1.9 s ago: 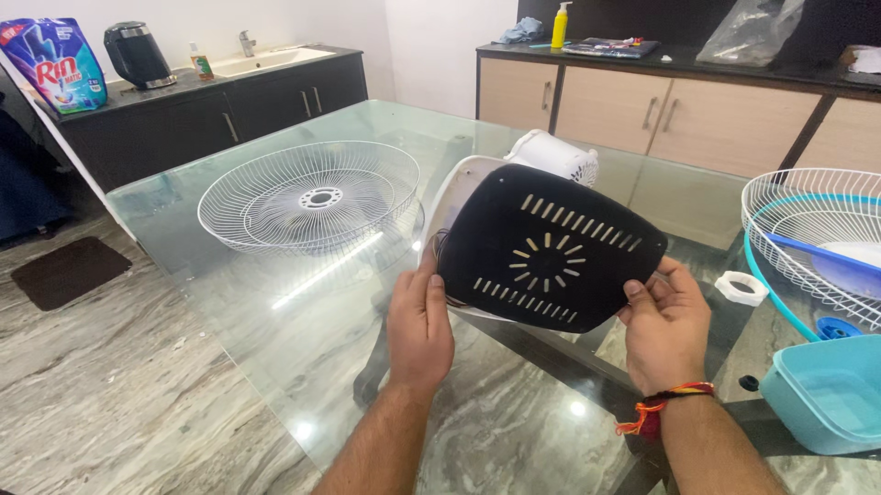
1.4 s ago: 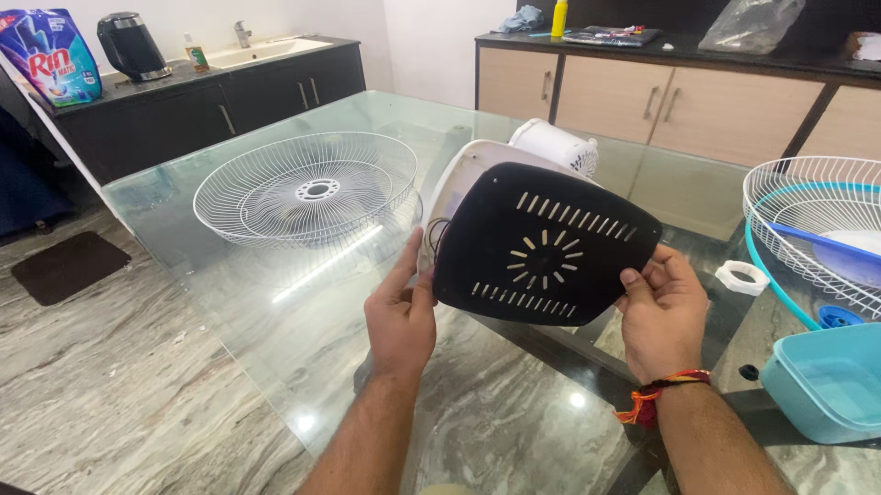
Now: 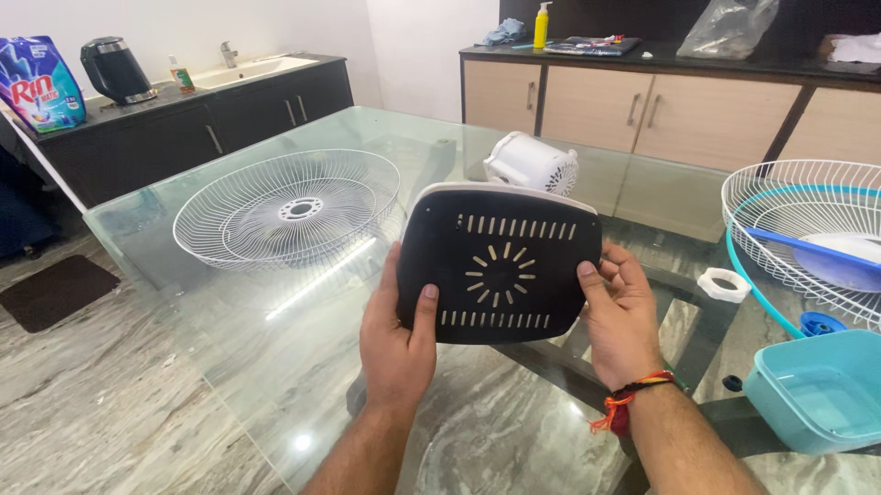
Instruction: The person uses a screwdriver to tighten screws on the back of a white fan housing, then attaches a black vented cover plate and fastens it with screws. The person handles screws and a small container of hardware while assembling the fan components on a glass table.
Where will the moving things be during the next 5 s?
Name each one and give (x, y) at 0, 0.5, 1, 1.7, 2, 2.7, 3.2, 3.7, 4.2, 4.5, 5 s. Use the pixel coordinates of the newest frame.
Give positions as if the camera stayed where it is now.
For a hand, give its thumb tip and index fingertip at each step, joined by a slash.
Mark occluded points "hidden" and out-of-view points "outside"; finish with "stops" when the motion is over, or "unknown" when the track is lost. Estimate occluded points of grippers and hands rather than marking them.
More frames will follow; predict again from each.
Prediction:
left hand: (427, 286)/(394, 243) (425, 289)/(384, 248) (434, 292)/(388, 247) (430, 294)/(388, 248) (417, 293)/(389, 247) (412, 291)/(394, 248) (416, 250)/(384, 213) (412, 227)/(415, 207) (485, 222)/(474, 202) (492, 228)/(478, 209) (441, 243)/(432, 216)
right hand: (584, 267)/(588, 247) (583, 272)/(614, 227) (592, 267)/(600, 228) (587, 272)/(589, 228) (605, 264)/(593, 227) (576, 285)/(579, 242) (565, 284)/(574, 238) (564, 280)/(573, 236) (559, 283)/(566, 238) (562, 275)/(582, 226) (543, 223)/(534, 208)

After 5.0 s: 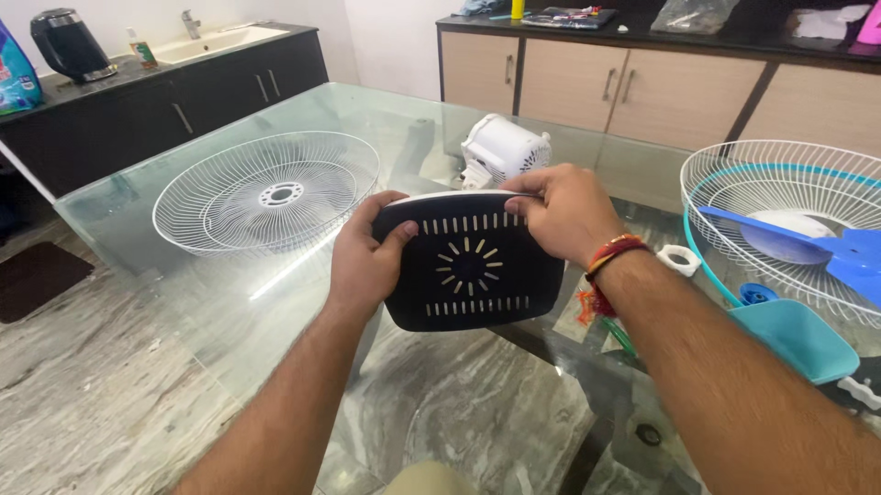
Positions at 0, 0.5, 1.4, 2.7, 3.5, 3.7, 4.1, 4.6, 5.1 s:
black vented cover plate: (469, 263) (472, 260) (454, 246) (447, 242) stops
teal plastic container: (798, 341) (798, 341) (798, 341) (791, 341) (686, 340) (659, 346) (661, 351) (667, 332) (662, 332)
green-handled screwdriver: (618, 334) (618, 334) (618, 334) (598, 310) (613, 331) hidden hidden hidden hidden
left hand: (415, 227)/(406, 201) (428, 300)/(403, 252) (425, 293)/(385, 254) (664, 371)/(668, 342) (620, 329)/(619, 315) (632, 333)/(628, 319) (625, 343)/(621, 335) (637, 346)/(623, 329) (638, 344)/(625, 329)
right hand: (512, 206)/(503, 191) (532, 278)/(541, 249) (530, 310)/(547, 280) (698, 385)/(692, 353) (639, 391)/(647, 371) (688, 342)/(680, 317) (687, 335)/(701, 312) (695, 339)/(703, 327) (669, 348)/(667, 358)

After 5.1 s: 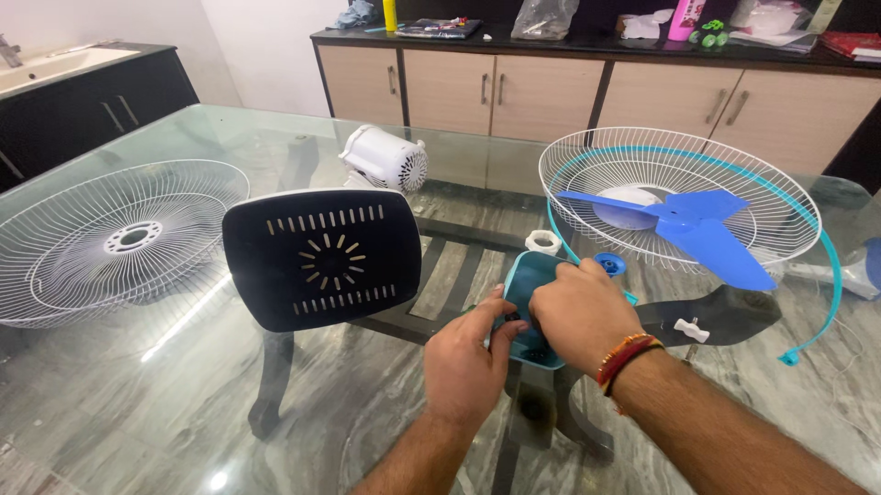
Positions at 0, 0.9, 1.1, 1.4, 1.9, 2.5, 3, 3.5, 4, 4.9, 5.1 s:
teal plastic container: (534, 308) (538, 324) (537, 327) (537, 326) (541, 327) (542, 328) (557, 321) (543, 278) stops
small metal screw: hidden hidden hidden hidden hidden hidden hidden hidden (540, 327) (450, 321) (432, 319)
left hand: (520, 323)/(508, 311) (519, 316)/(506, 309) (516, 315)/(503, 309) (516, 312)/(504, 308) (517, 312)/(504, 313) (516, 310)/(505, 316) (532, 304)/(517, 302) (511, 307)/(509, 313) (505, 323)/(512, 299) (410, 339)/(402, 316) (411, 335)/(403, 326)
right hand: (550, 319)/(550, 329) (554, 340)/(549, 342) (562, 342)/(552, 343) (561, 334)/(546, 340) (561, 338)/(553, 333) (548, 332)/(543, 331) (586, 290)/(579, 288) (592, 300)/(587, 298) (547, 336)/(545, 327) (447, 309)/(442, 306) (446, 324)/(440, 319)

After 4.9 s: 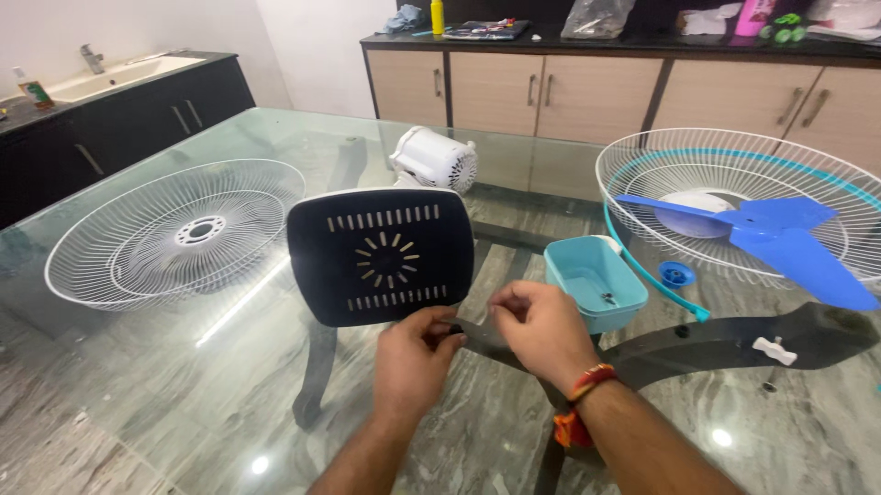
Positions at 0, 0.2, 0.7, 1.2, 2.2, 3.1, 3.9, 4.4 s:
black vented cover plate: (383, 257) (383, 257) (383, 257) (383, 257) (395, 239) (375, 232) (368, 237) (365, 238)
small black rubber foot: (456, 329) (453, 325) (461, 326) (457, 321) (486, 309) (471, 296) (453, 306) (449, 306)
small metal screw: (501, 322) (482, 320) (481, 316) (480, 312) hidden hidden hidden hidden
left hand: (461, 338)/(453, 315) (462, 334)/(453, 325) (472, 337)/(461, 321) (405, 312)/(409, 295) (341, 281)/(341, 272) (409, 291)/(403, 280) (424, 299)/(413, 283) (431, 303)/(424, 287)
right hand: (498, 310)/(493, 307) (497, 326)/(490, 320) (539, 321)/(531, 313) (486, 323)/(480, 306) (483, 316)/(482, 282) (470, 307)/(473, 291) (460, 317)/(456, 300) (454, 318)/(452, 299)

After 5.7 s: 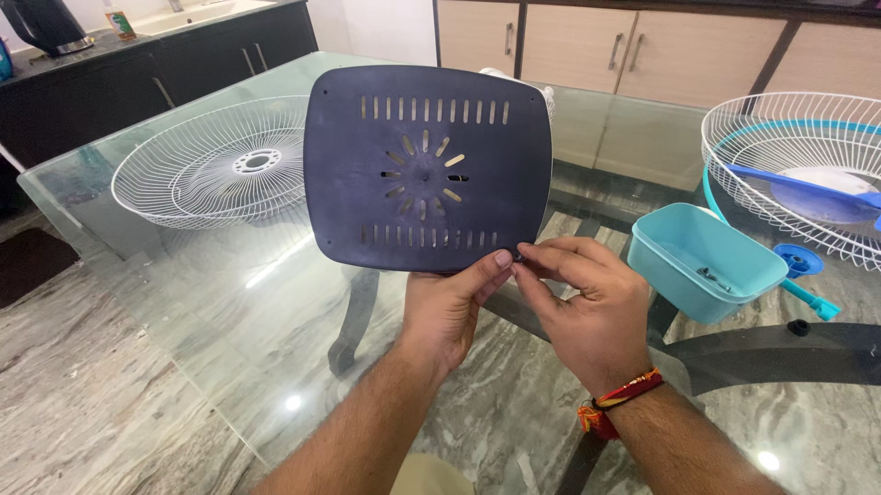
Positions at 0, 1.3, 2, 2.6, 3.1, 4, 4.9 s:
black vented cover plate: (425, 170) (412, 159) (419, 160) (438, 161) (445, 159) stops
white fan housing with motor: (516, 80) (528, 95) (524, 88) (521, 85) (520, 79) stops
small black rubber foot: (518, 254) (501, 246) (506, 250) (517, 261) (520, 259) stops
left hand: (501, 255)/(489, 234) (489, 244)/(468, 220) (491, 248)/(471, 222) (502, 257)/(486, 230) (510, 261)/(494, 235) stops
right hand: (519, 267)/(522, 245) (603, 304)/(601, 286) (548, 295)/(540, 273) (539, 269)/(552, 222) (536, 266)/(552, 217) (541, 266)/(561, 209) (531, 271)/(553, 204)

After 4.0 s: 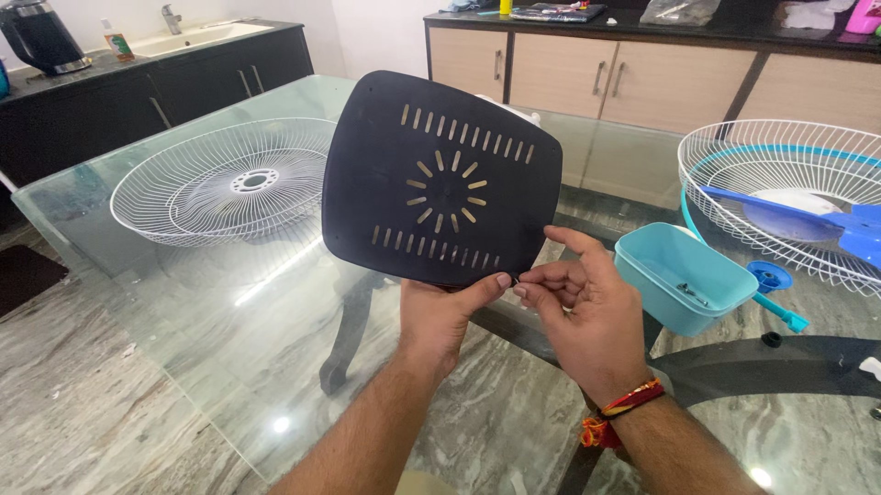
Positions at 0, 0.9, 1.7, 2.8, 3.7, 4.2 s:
black vented cover plate: (442, 184) (441, 185) (440, 185) (443, 185) (426, 183) (417, 184)
small black rubber foot: (513, 279) (515, 280) (511, 278) (517, 279) (506, 273) (498, 271)
small metal screw: (516, 281) (516, 281) (514, 280) (517, 284) (506, 273) (498, 271)
left hand: (506, 281)/(488, 258) (503, 280)/(486, 254) (503, 279)/(487, 255) (505, 282)/(487, 258) (495, 277)/(476, 251) (488, 273)/(462, 240)
right hand: (529, 285)/(547, 231) (519, 290)/(540, 226) (520, 290)/(547, 218) (516, 286)/(522, 278) (536, 297)/(519, 272) (570, 316)/(573, 276)

